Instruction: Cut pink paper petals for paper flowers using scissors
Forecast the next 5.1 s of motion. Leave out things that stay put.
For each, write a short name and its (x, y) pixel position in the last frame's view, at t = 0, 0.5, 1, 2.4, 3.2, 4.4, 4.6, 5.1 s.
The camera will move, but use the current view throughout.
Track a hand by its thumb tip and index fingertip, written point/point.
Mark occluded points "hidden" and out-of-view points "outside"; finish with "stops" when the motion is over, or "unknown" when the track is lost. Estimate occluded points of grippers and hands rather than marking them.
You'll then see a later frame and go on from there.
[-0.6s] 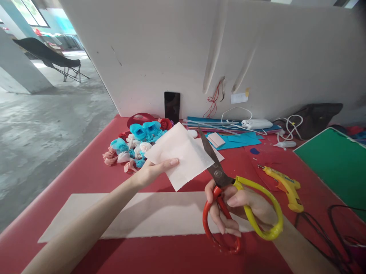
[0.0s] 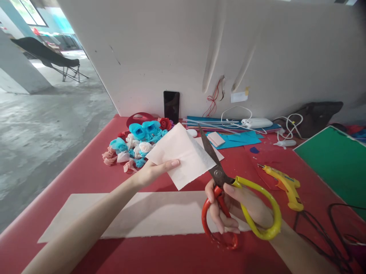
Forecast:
scissors with red and yellow handles: (221, 178) (220, 181) (218, 182) (221, 184) (222, 187) (210, 195) (203, 198) (203, 198)
large pink paper square: (181, 155) (180, 154) (179, 153) (184, 162) (185, 164) (172, 143) (178, 149) (192, 166)
left hand: (175, 160)/(181, 146) (175, 159)/(179, 143) (174, 157)/(179, 143) (182, 167)/(187, 160) (189, 173)/(189, 168) (174, 143)/(173, 134) (182, 148)/(181, 141) (196, 166)/(194, 163)
right hand: (223, 184)/(215, 202) (221, 189)/(211, 207) (221, 203)/(206, 206) (221, 199)/(206, 202) (218, 188)/(209, 207) (214, 203)/(219, 206) (210, 190)/(209, 191) (215, 163)/(214, 164)

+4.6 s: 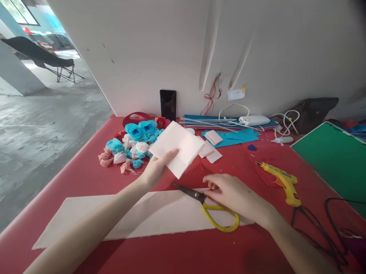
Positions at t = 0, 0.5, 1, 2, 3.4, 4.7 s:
large pink paper square: (174, 148) (190, 166) (192, 169) (184, 158) (185, 162) (185, 162)
small folded pink paper stack: (214, 155) hidden hidden (210, 155) (201, 177) (205, 186)
thin pink paper strip: hidden (205, 146) (210, 149) (235, 143) stops
left hand: (178, 148)/(178, 140) (193, 165)/(192, 163) (190, 163)/(194, 169) (185, 157)/(183, 169) (190, 170)/(196, 173) (189, 185)/(193, 197)
right hand: (208, 189)/(207, 189) (212, 162)/(212, 163) (216, 156)/(217, 160) (203, 145)/(205, 141) (209, 166)/(205, 168) (212, 172)/(214, 179)

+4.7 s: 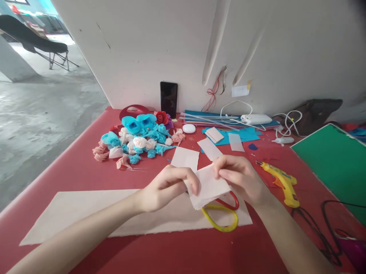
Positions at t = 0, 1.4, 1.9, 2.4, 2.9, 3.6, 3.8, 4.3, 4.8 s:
small folded pink paper stack: (208, 186) (204, 199) (215, 182) (209, 200) (202, 179) (211, 187) (209, 178) (216, 188) (204, 168)
left hand: (191, 185)/(194, 199) (206, 181)/(192, 197) (207, 181)/(201, 201) (211, 191)/(198, 228) (202, 173)/(200, 179) (210, 190)/(211, 206) (207, 178)/(208, 200) (210, 191)/(213, 189) (206, 177)/(203, 173)
right hand: (216, 172)/(217, 179) (203, 174)/(205, 178) (214, 161)/(218, 168) (203, 173)/(207, 177) (202, 186)/(197, 181) (208, 167)/(210, 173) (208, 168)/(205, 167) (219, 176)/(222, 181) (206, 172)/(201, 169)

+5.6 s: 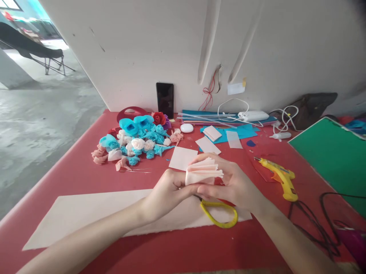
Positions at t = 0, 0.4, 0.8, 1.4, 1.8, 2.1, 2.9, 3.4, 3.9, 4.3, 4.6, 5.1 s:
scissors with red and yellow handles: (203, 201) (203, 201) (203, 201) (203, 201) (203, 201) (203, 201) (203, 201) (203, 201) (203, 201) (203, 201) (198, 194) (218, 176)
small folded pink paper stack: (203, 173) (202, 168) (201, 165) (199, 171) (203, 167) (199, 172) (205, 191) (207, 184) (204, 192) (195, 178) (182, 161) (158, 144)
left hand: (206, 186)/(212, 195) (205, 182)/(210, 204) (203, 175)/(207, 195) (199, 172)/(201, 186) (185, 153)/(186, 158) (202, 175)/(204, 205) (204, 189)/(200, 211) (200, 184)/(197, 186) (211, 196)/(205, 200) (205, 182)/(198, 197) (191, 163)/(190, 177) (167, 145)/(170, 163)
right hand: (197, 188)/(194, 178) (202, 165)/(204, 177) (201, 163)/(204, 174) (198, 188)/(191, 172) (202, 181)/(194, 158) (195, 191)/(194, 184) (196, 177)/(199, 183) (199, 166)/(200, 177) (197, 167)/(196, 172) (213, 182)/(207, 174) (222, 204)/(205, 186) (214, 184)/(210, 176)

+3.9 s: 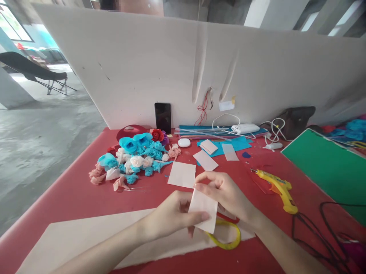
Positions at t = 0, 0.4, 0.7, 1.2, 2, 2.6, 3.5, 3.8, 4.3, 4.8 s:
scissors with red and yellow handles: (217, 225) (217, 225) (199, 212) (217, 192) (199, 191) (200, 189) (205, 188) (207, 185) (204, 190) (204, 192)
small folded pink paper stack: (204, 209) (195, 195) (181, 179) (159, 164) (156, 166) (160, 169) (163, 167) (164, 166) (164, 168) (164, 169)
left hand: (210, 214)/(206, 218) (204, 200)/(198, 216) (190, 181)/(189, 195) (166, 165)/(170, 182) (167, 168)/(170, 181) (171, 172)/(174, 188) (171, 170)/(180, 173) (171, 169)/(180, 173) (175, 173)/(181, 184) (175, 172)/(183, 177)
right hand: (195, 184)/(195, 189) (213, 198)/(206, 190) (224, 222)/(205, 202) (214, 200)/(209, 192) (211, 203)/(195, 187) (210, 199)/(197, 186) (214, 199)/(202, 188) (214, 202)/(201, 182) (215, 202)/(201, 186) (216, 200)/(202, 189)

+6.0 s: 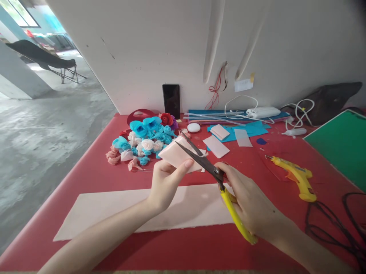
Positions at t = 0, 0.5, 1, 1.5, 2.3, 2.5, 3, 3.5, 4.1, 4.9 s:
scissors with red and yellow handles: (218, 174) (220, 176) (219, 173) (219, 174) (219, 175) (220, 173) (219, 178) (220, 180) (220, 181) (217, 184)
small folded pink paper stack: (179, 155) (182, 157) (183, 156) (187, 160) (187, 162) (187, 160) (186, 159) (191, 163) (193, 165) (184, 158)
left hand: (191, 160)/(196, 165) (192, 163)/(196, 165) (190, 161)/(196, 164) (194, 166)/(197, 167) (195, 165)/(198, 167) (194, 165)/(197, 168) (193, 163)/(196, 166) (200, 169)/(196, 179) (201, 170)/(200, 176) (193, 161)/(198, 161)
right hand: (224, 186)/(212, 174) (227, 183)/(215, 177) (223, 187)/(212, 173) (221, 187)/(212, 174) (222, 185)/(214, 176) (217, 184)/(212, 176) (221, 191)/(212, 183) (220, 190)/(212, 184) (217, 187)/(215, 193) (213, 200)/(207, 190)

